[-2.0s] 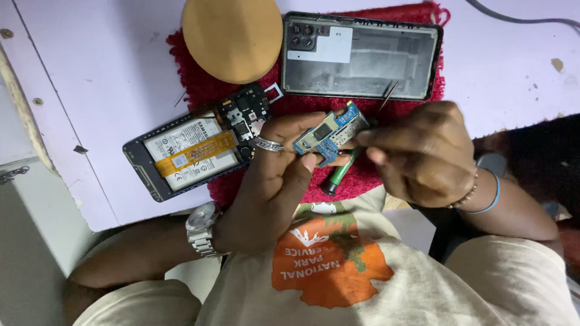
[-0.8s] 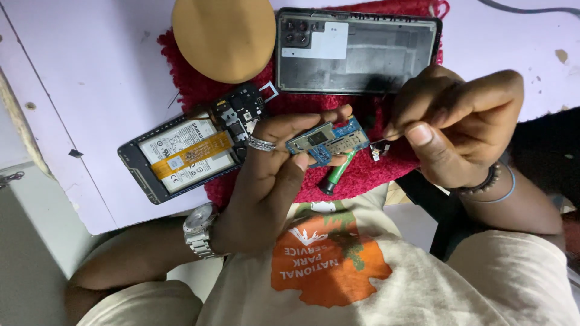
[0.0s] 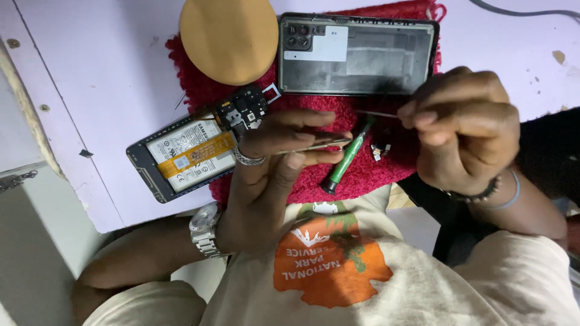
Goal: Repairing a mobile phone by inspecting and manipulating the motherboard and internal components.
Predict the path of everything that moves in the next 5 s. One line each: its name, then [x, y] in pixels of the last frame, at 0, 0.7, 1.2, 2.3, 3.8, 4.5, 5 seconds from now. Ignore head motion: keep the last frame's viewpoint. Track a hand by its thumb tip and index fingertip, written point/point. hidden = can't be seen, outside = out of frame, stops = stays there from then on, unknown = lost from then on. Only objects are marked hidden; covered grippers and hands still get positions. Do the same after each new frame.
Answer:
blue phone motherboard: [315, 145] [342, 132] [337, 122] [336, 123] [347, 192] [394, 289] [351, 188]
thin metal tweezers: [385, 114] [375, 92] [369, 79] [369, 78] hidden hidden hidden
left hand: [295, 158]/[305, 144] [323, 171]/[324, 104] [321, 160]/[317, 104] [321, 165]/[317, 108] [342, 201]/[364, 196] [367, 291]/[427, 273] [262, 212]/[367, 177]
right hand: [436, 131]/[425, 131] [374, 132]/[397, 104] [368, 122]/[397, 100] [367, 119]/[396, 99] unknown

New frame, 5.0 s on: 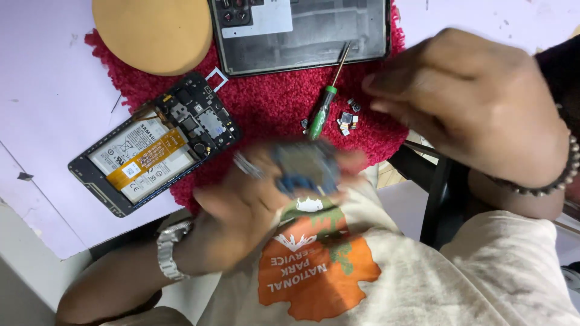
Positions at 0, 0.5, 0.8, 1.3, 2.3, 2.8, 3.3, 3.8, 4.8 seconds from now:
blue phone motherboard: [305, 168] [271, 114] [269, 118] [265, 119] [278, 113] [284, 115] [282, 116] [269, 117] [257, 112]
large black camera module: [346, 119] [337, 127] [332, 132] [323, 140] [307, 133] [288, 135] [289, 138] hidden hidden
left hand: [205, 208]/[326, 153] [195, 162]/[259, 93] [214, 131]/[287, 89] [201, 159]/[285, 92] [242, 150]/[283, 94] [255, 164]/[291, 133] [252, 171]/[281, 96] [230, 167]/[297, 88] [213, 166]/[289, 88]
right hand: [374, 103]/[379, 89] [353, 135]/[370, 111] [359, 126]/[388, 119] [333, 146]/[332, 131] [317, 135]/[316, 128] [300, 138]/[297, 128] [295, 140]/[294, 132] [294, 147]/[289, 132] [302, 136]/[296, 128]

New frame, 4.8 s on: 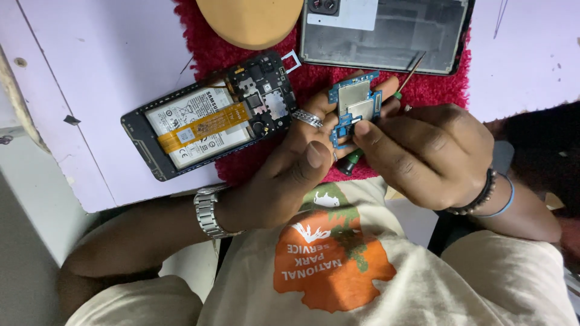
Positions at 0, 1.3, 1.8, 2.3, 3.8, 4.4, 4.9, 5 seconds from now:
blue phone motherboard: [354, 106] [349, 117] [338, 106] [341, 102] [347, 105] [347, 110] stops
small round-lens camera module: [409, 109] [409, 109] [409, 109] [409, 109] [341, 138] stops
left hand: [324, 150]/[373, 88] [350, 151]/[372, 106] [341, 145]/[363, 88] [345, 140]/[351, 99] [336, 148]/[365, 87] [315, 154]/[366, 98] [317, 158]/[368, 97] [318, 163]/[372, 91]
right hand: [365, 136]/[364, 127] [360, 155]/[357, 137] [356, 133]/[344, 127] [458, 105]/[465, 95] [347, 150]/[357, 135] [353, 147]/[347, 134] [338, 147]/[347, 133] [339, 147]/[350, 133]

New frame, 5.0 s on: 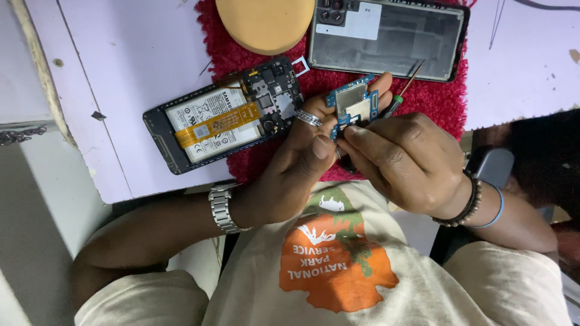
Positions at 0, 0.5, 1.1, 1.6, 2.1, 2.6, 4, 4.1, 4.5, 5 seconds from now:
blue phone motherboard: [353, 104] [351, 106] [366, 106] [374, 104] [371, 103] [358, 103] [354, 103] [352, 105] [353, 104] [360, 104]
large black camera module: hidden [356, 127] [367, 122] [377, 121] [373, 120] [362, 121] [355, 121] [355, 122] [354, 124] [361, 125]
small round-lens camera module: [342, 134] [364, 131] hidden hidden hidden hidden hidden hidden [437, 89] [437, 89]
small camera module with long flex connector: [407, 130] [407, 130] [407, 130] [415, 117] [423, 105] [388, 127] [396, 86] [400, 86] [360, 130] [365, 133]
left hand: [324, 143]/[374, 88] [329, 144]/[372, 92] [335, 141]/[373, 90] [341, 140]/[376, 90] [341, 137]/[374, 90] [332, 138]/[370, 91] [324, 142]/[364, 93] [324, 142]/[365, 93] [322, 139]/[374, 83] [326, 150]/[376, 84]
right hand: [343, 142]/[353, 128] [369, 134]/[382, 128] [433, 109]/[444, 97] [424, 124]/[416, 122] [426, 107]/[422, 99] [390, 132]/[395, 118] [393, 108]/[400, 95] [394, 109]/[407, 100] [351, 152]/[362, 140] [355, 146]/[374, 140]

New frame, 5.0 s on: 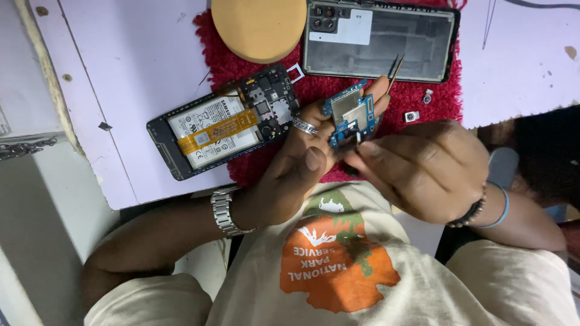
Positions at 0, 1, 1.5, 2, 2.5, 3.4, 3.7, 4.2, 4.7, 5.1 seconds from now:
blue phone motherboard: [350, 112] [363, 108] [303, 99] [292, 91] [321, 90] [331, 105] [318, 98] [308, 106] [300, 108] [296, 104]
large black camera module: [352, 132] [365, 125] [312, 117] [299, 107] [327, 106] [337, 121] [323, 114] [314, 122] [307, 127] [304, 124]
small camera module with long flex connector: [358, 139] [410, 122] [410, 122] hidden hidden hidden hidden [354, 139] [326, 138] [306, 123]
left hand: [315, 159]/[367, 91] [320, 151]/[359, 91] [270, 163]/[291, 77] [267, 87]/[308, 50] [304, 137]/[322, 70] [294, 149]/[333, 76] [280, 106]/[327, 73] [232, 154]/[328, 68] [243, 169]/[313, 81] [239, 169]/[319, 78]
right hand: [351, 151]/[369, 145] [503, 71]/[510, 76] [517, 73]/[512, 68] [389, 126]/[395, 124] [357, 126]/[386, 130] [357, 137]/[358, 126] [390, 116]/[380, 108] [360, 145]/[377, 145] [325, 146]/[335, 146] [308, 133]/[314, 134]

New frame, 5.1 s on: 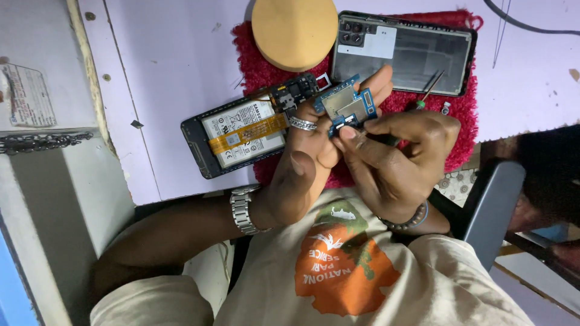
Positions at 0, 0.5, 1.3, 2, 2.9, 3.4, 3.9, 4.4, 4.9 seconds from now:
blue phone motherboard: [345, 105] [348, 108] [358, 109] [402, 143] [398, 139] [399, 136] [399, 137] [395, 130] [399, 120]
large black camera module: [352, 123] [354, 126] [361, 127] hidden hidden hidden hidden hidden [390, 130]
small camera module with long flex connector: [341, 127] [344, 130] [347, 129] hidden hidden hidden hidden [379, 135] [383, 131]
left hand: [296, 161]/[362, 84] [307, 169]/[365, 85] [341, 140]/[358, 78] [349, 146]/[395, 113] [368, 144]/[372, 131] [367, 148]/[374, 134] [370, 152]/[371, 136] [365, 138]/[368, 125] [372, 148]/[374, 122]
right hand: [343, 136]/[348, 138] [344, 141]/[353, 140] [362, 159]/[352, 136] [410, 157]/[468, 118] [386, 144]/[418, 122] [389, 138]/[408, 131] [392, 142]/[403, 128] [407, 139]/[426, 87] [426, 126]/[448, 101]

